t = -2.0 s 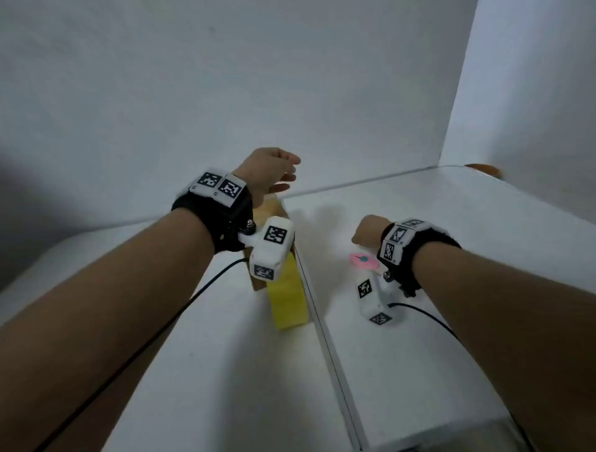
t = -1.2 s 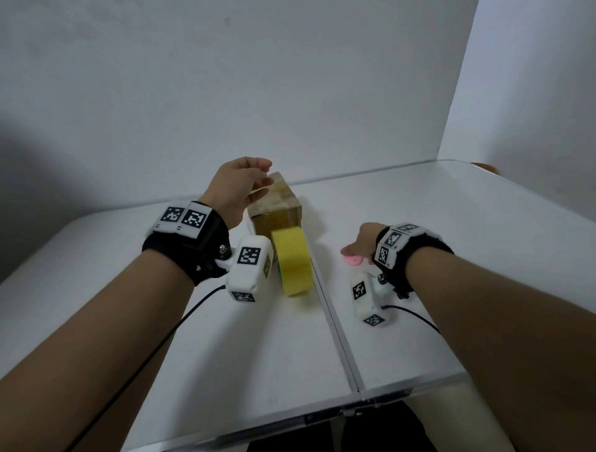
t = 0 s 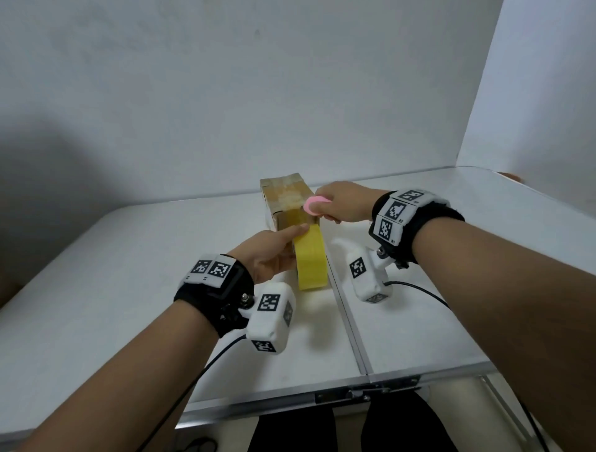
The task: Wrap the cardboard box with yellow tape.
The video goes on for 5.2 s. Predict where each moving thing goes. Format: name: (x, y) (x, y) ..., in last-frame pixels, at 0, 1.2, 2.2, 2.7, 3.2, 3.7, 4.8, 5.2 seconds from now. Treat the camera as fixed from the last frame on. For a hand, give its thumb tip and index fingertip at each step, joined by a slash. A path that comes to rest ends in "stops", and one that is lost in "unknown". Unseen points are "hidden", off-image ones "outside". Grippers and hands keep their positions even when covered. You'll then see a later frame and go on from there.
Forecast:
pink round cutter: (317, 205) (306, 220) (305, 220) (302, 224) (309, 219) (297, 195) (304, 191) (306, 190)
yellow tape roll: (310, 257) (300, 263) (302, 269) (302, 269) (298, 268) (299, 274) (263, 263) (271, 267)
left hand: (308, 228)/(312, 233) (299, 225)/(306, 237) (298, 235)/(300, 243) (301, 233)/(303, 241) (297, 231)/(299, 241) (301, 236)/(301, 246) (269, 225)/(267, 227) (278, 228)/(277, 229)
right hand: (312, 206)/(322, 214) (304, 219)/(316, 224) (303, 218)/(315, 223) (304, 224)/(305, 217) (309, 218)/(315, 216) (298, 196)/(306, 200) (299, 185)/(306, 181) (308, 191)/(313, 187)

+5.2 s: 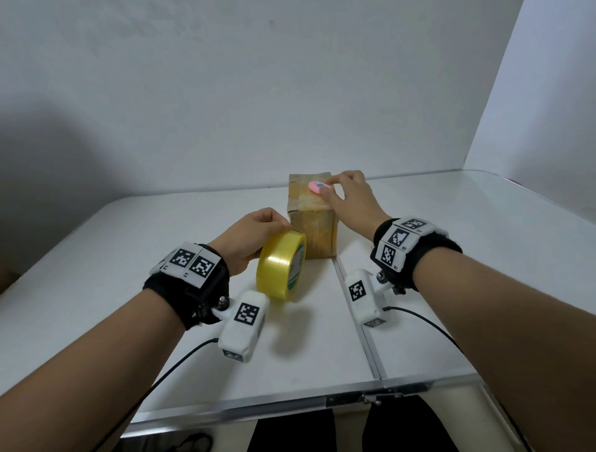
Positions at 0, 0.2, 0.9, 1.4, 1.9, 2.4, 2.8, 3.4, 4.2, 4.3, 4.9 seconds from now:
yellow tape roll: (281, 265) (291, 271) (291, 264) (295, 265) (331, 263) (373, 273) (375, 268) (383, 265) (378, 265) stops
left hand: (291, 225)/(290, 226) (299, 227)/(294, 228) (298, 227)/(295, 228) (302, 228)/(300, 228) (318, 228)/(320, 225) (345, 222)/(345, 225) (349, 222)/(347, 225) (356, 217)/(339, 226) (338, 216)/(336, 212) (338, 216)/(340, 214) (342, 215)/(344, 212)
right hand: (322, 189)/(326, 185) (306, 206)/(311, 191) (310, 237)/(311, 194) (324, 239)/(311, 196) (330, 192)/(326, 198) (349, 222)/(351, 225) (348, 215)/(352, 219) (352, 205)/(354, 210) (361, 208)/(361, 195) (360, 209)/(366, 202) (356, 217)/(351, 214)

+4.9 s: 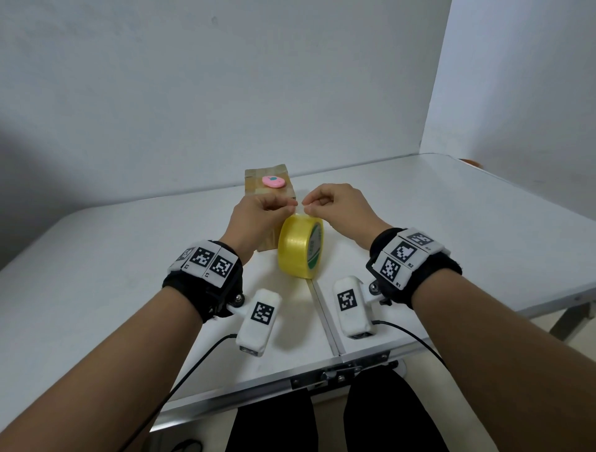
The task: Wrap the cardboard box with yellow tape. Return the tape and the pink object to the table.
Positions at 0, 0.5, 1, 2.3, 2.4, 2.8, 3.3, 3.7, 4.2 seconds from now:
yellow tape roll: (301, 246) (303, 245) (305, 246) (350, 199) (346, 194) (329, 181) (335, 177) stops
left hand: (294, 205)/(296, 202) (298, 202)/(299, 206) (294, 202)/(290, 212) (277, 164)/(285, 157) (271, 162)/(279, 156) (266, 150)/(274, 142) (254, 150)/(265, 145) (232, 173)/(243, 167) (237, 187)/(245, 179)
right hand: (308, 206)/(303, 203) (309, 205)/(306, 207) (294, 214)/(307, 219) (341, 193)/(353, 196) (340, 192)/(353, 192) (334, 182)/(340, 186) (328, 174)/(328, 175) (266, 174)/(269, 165) (275, 171)/(277, 179)

